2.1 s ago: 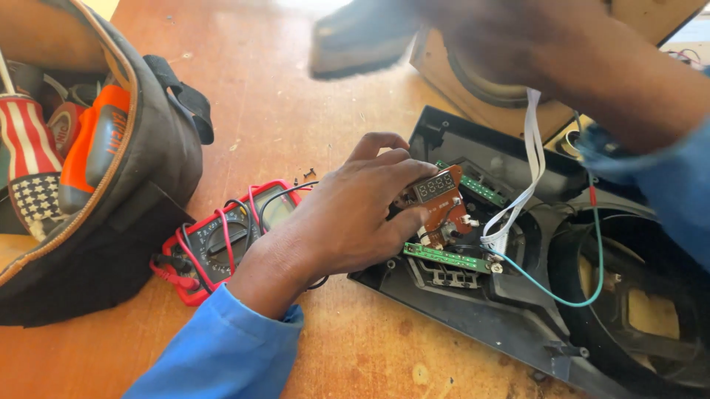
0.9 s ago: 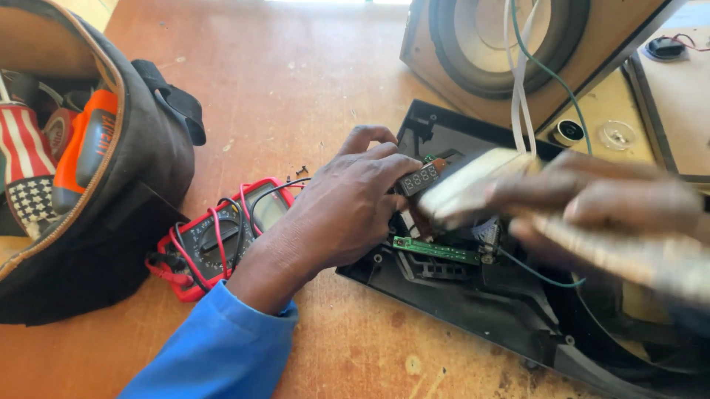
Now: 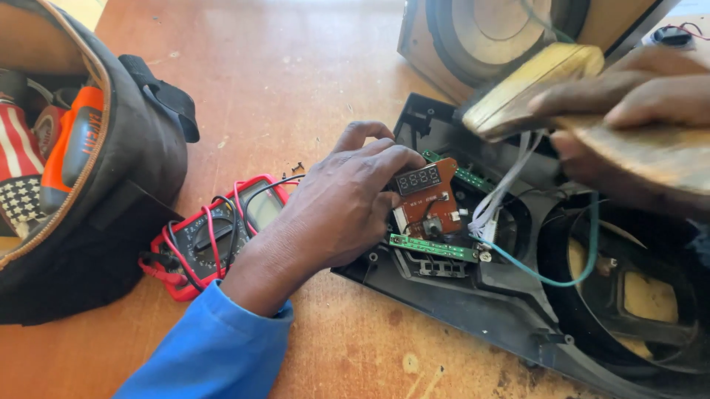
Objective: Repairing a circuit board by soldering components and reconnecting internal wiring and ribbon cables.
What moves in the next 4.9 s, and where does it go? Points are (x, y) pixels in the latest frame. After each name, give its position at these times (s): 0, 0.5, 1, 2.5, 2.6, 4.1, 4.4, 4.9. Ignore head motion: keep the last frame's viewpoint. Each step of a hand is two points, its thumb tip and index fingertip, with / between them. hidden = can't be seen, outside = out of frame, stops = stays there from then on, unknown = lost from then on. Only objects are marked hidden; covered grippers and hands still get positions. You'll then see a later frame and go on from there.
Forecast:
wooden paintbrush with black bristles: (566, 111) (554, 172) (545, 157) (547, 141) (568, 139) (470, 143) (467, 139) (457, 148)
brown and green display circuit board: (428, 199) (425, 201) (425, 200) (426, 195) (426, 186) (395, 168) stops
left hand: (391, 203)/(417, 169) (379, 197)/(409, 173) (384, 196)/(411, 170) (408, 199)/(401, 182) (416, 195)/(397, 180) (363, 141)/(383, 135) (369, 140)/(383, 132) (368, 134)/(380, 134)
right hand: (579, 153)/(563, 122) (536, 176)/(549, 146) (564, 156)/(582, 137) (557, 125)/(591, 164) (615, 133)/(578, 118) (450, 164)/(411, 121) (436, 175)/(437, 164) (431, 178)/(429, 160)

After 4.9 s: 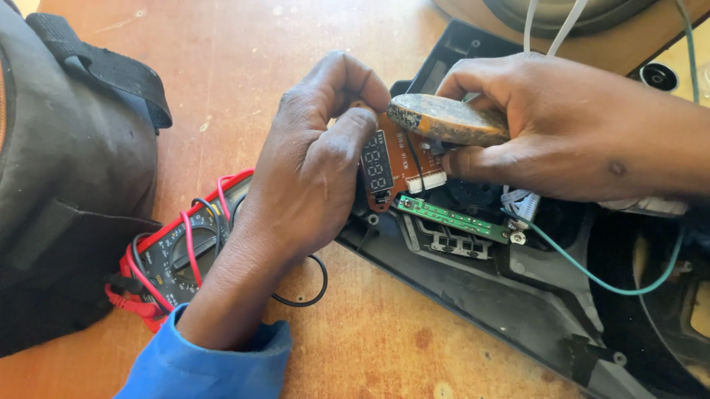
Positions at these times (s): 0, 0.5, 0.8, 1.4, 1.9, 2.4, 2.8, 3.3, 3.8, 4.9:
wooden paintbrush with black bristles: (488, 124) (494, 121) (507, 112) (509, 115) (518, 117) (515, 115) (530, 103) (639, 54) (566, 167) outside
brown and green display circuit board: (404, 158) (403, 159) (411, 158) (419, 158) (427, 157) (424, 160) (424, 157) (419, 156) (405, 164) (427, 172)
left hand: (363, 114)/(381, 113) (359, 118)/(378, 115) (361, 117)/(383, 117) (381, 116)/(394, 113) (385, 118)/(401, 114) (382, 121)/(396, 117) (381, 121)/(397, 118) (373, 122)/(391, 119) (368, 127)/(389, 123) (380, 137)/(404, 135)
right hand: (451, 167)/(449, 141) (449, 171)/(455, 153) (460, 159)/(458, 161) (470, 168)/(458, 165) (481, 157)/(462, 172) (492, 152)/(483, 160) (481, 141)/(474, 151) (567, 9)/(535, 15) (617, 167)/(594, 131) outside

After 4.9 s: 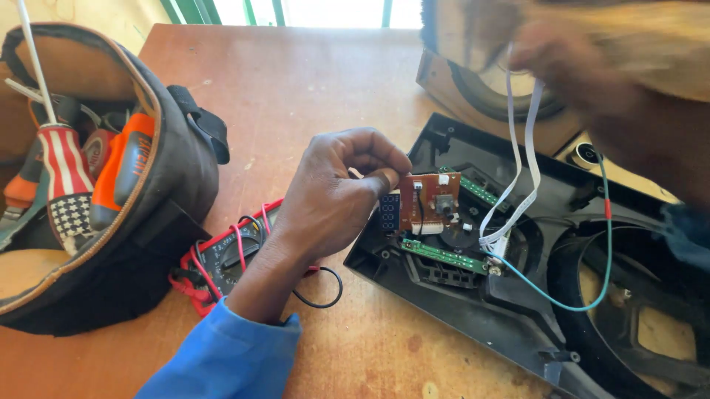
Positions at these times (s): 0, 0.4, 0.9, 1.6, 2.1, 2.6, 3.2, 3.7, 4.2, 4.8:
wooden paintbrush with black bristles: (544, 31) (386, 105) (372, 127) stops
brown and green display circuit board: (422, 203) (441, 238) (430, 256) (431, 291) hidden hidden (420, 266) (419, 287) (420, 293) (412, 262)
black plastic speaker front panel: (538, 257) (538, 257) (538, 257) (542, 271) (517, 243) (521, 227) (540, 289) (533, 282) stops
thin black wire with small white plug: (467, 227) (467, 227) (467, 227) (467, 227) (467, 227) (467, 227) (467, 227) (454, 264) hidden hidden
left hand: (391, 178)/(407, 177) (410, 234)/(433, 239) (459, 314)/(441, 249) (417, 300)/(406, 289) (410, 245)/(415, 253) (405, 201)/(424, 208) (443, 286)/(431, 256) (437, 315)/(422, 257) (434, 314)/(428, 269) (397, 269)/(428, 267)
right hand: (524, 43)/(540, 92) (407, 124)/(375, 108) (489, 204)/(466, 188) (538, 229)/(520, 252) (537, 239)/(528, 236) (531, 204)/(526, 211) (497, 257)/(477, 254) (443, 307)/(454, 321) (450, 298)/(444, 307) (445, 290)/(440, 296)

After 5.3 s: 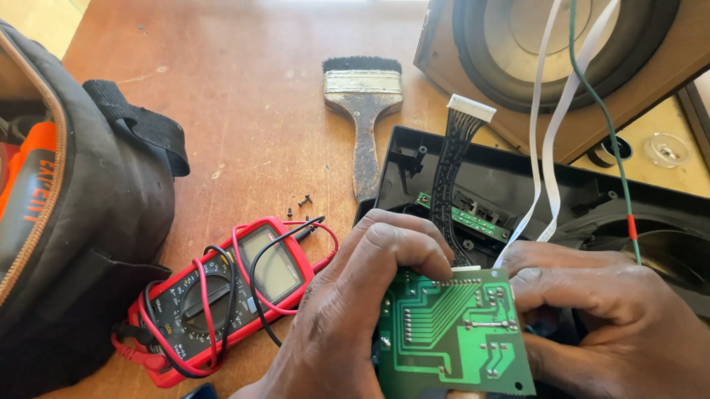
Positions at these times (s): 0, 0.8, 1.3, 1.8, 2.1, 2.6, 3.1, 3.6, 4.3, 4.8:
brown and green display circuit board: (453, 332) (417, 301) (431, 312) (433, 310) (431, 308) (447, 309) (447, 305) (446, 302) (440, 302) (439, 304)
thin black wire with small white plug: hidden hidden hidden hidden (585, 247) (555, 188) (560, 252) (517, 183) (509, 224) (495, 229)
left hand: (485, 388)/(444, 283) (410, 360)/(420, 263) (404, 371)/(445, 274) (402, 369)/(447, 273) (406, 363)/(448, 272) (435, 356)/(463, 277) (440, 356)/(463, 280) (435, 343)/(464, 278) (437, 355)/(463, 268) (421, 357)/(464, 278)
right hand: (487, 340)/(490, 339) (594, 215)/(561, 206) (568, 246)/(562, 231) (604, 262)/(613, 270) (609, 251)/(583, 233) (540, 226)/(516, 208) (565, 271)/(573, 267) (541, 206)/(511, 201) (531, 243)/(519, 231) (520, 257)/(507, 184)

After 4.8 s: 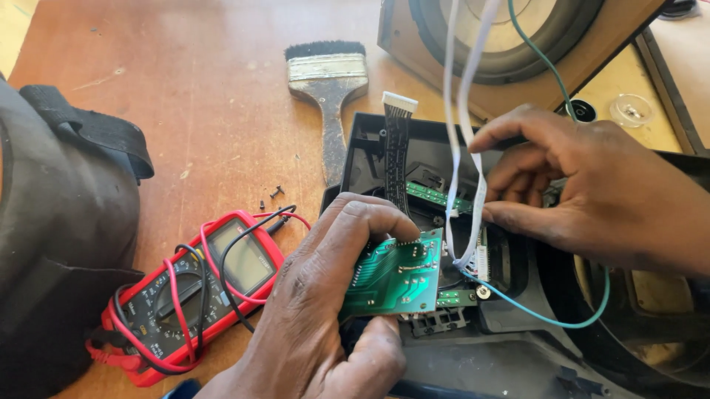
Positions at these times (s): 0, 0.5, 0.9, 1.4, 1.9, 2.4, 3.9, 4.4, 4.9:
brown and green display circuit board: (390, 276) (392, 273) (397, 270) (375, 254) (372, 252) (376, 249) (419, 274) (422, 278) (428, 284)
thin black wire with small white plug: (464, 201) (447, 208) (449, 214) (465, 207) (489, 207) (510, 207) (465, 238) (466, 247) (475, 257)
left hand: (376, 328)/(414, 248) (379, 325)/(412, 241) (388, 323)/(410, 237) (374, 307)/(387, 224) (370, 310)/(382, 218) (370, 304)/(384, 217) (418, 319)/(433, 238) (423, 313)/(440, 242) (436, 314)/(440, 232)
right hand: (487, 226)/(469, 155) (472, 226)/(441, 193) (453, 224)/(449, 220) (474, 228)/(461, 212) (467, 285)/(471, 292) (482, 265)/(490, 277) (480, 247)/(463, 248) (481, 252)/(467, 255) (484, 264)/(460, 243)

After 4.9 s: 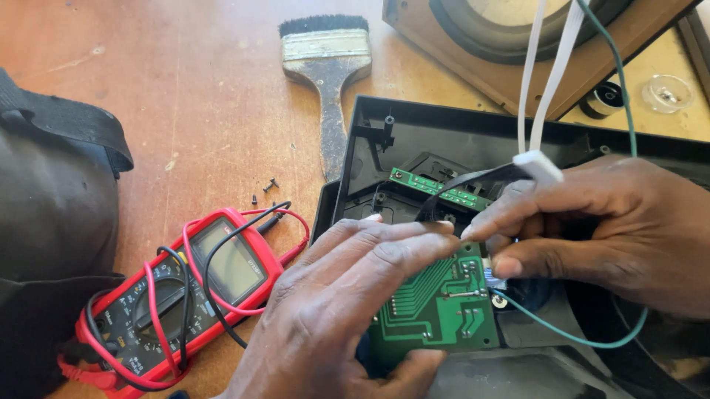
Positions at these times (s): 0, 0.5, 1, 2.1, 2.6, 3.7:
brown and green display circuit board: (435, 304) (433, 303) (427, 243) (469, 229) (478, 232) (464, 234)
thin black wire with small white plug: (487, 264) (491, 270) hidden (560, 268) (573, 277) hidden
left hand: (444, 338)/(450, 244) (446, 340)/(454, 245) (400, 305)/(415, 163) (435, 298)/(394, 156) (374, 290)/(400, 163) (400, 292)/(406, 171)
right hand: (498, 272)/(470, 247) (499, 275)/(478, 248) (521, 259)/(505, 224) (579, 275)/(565, 223) (613, 275)/(578, 230) (566, 284)/(551, 234)

